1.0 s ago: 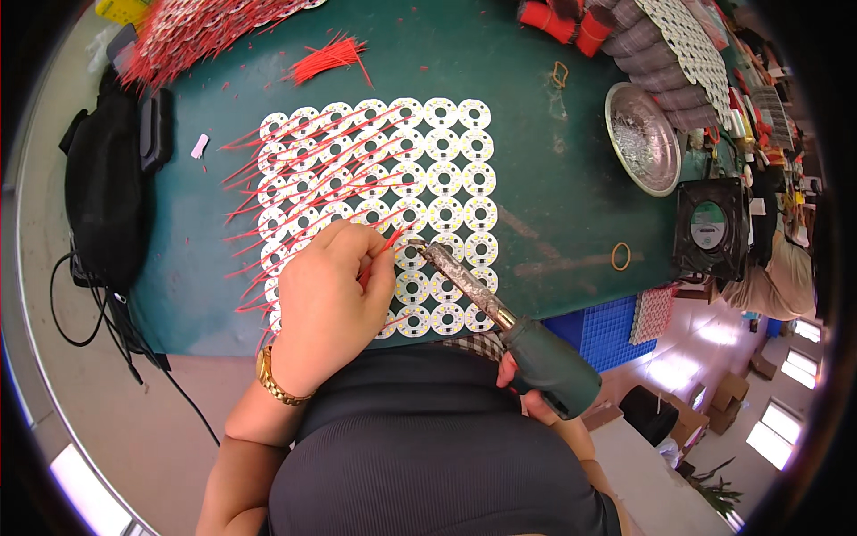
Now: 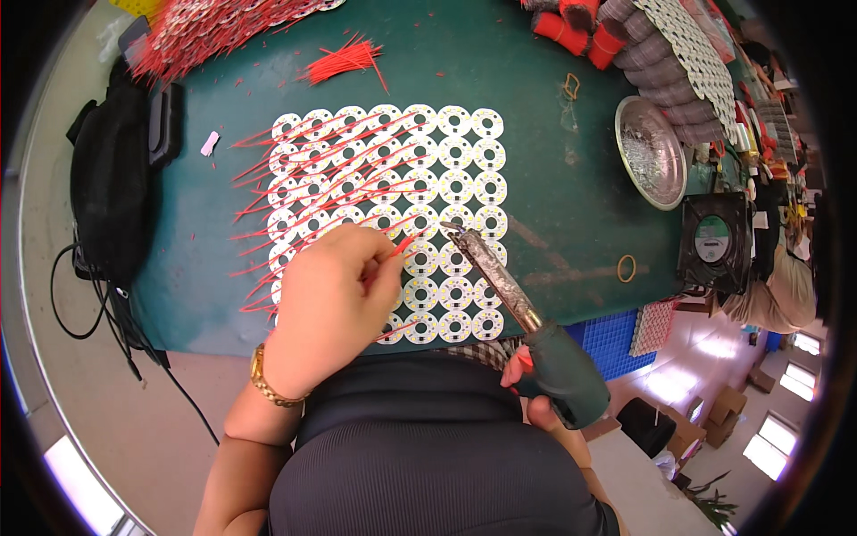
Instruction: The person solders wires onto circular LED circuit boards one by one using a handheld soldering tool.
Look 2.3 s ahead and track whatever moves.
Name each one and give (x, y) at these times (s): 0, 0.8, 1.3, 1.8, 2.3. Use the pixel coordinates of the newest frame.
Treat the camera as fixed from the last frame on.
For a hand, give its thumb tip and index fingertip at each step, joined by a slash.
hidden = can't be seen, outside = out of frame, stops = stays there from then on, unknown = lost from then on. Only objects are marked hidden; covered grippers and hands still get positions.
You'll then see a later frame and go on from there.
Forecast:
soldering gun with dark green handle: (542, 342) (552, 358) (536, 360) (534, 359) (544, 369)
small bunch of red wires: (402, 247) (420, 265) (419, 263) (417, 262) (387, 246)
left hand: (391, 260)/(382, 261) (405, 271)/(394, 275) unknown
right hand: (526, 408)/(517, 348) (547, 417)/(524, 379) (522, 429)/(515, 375) (519, 422)/(517, 387) (515, 419)/(520, 388)

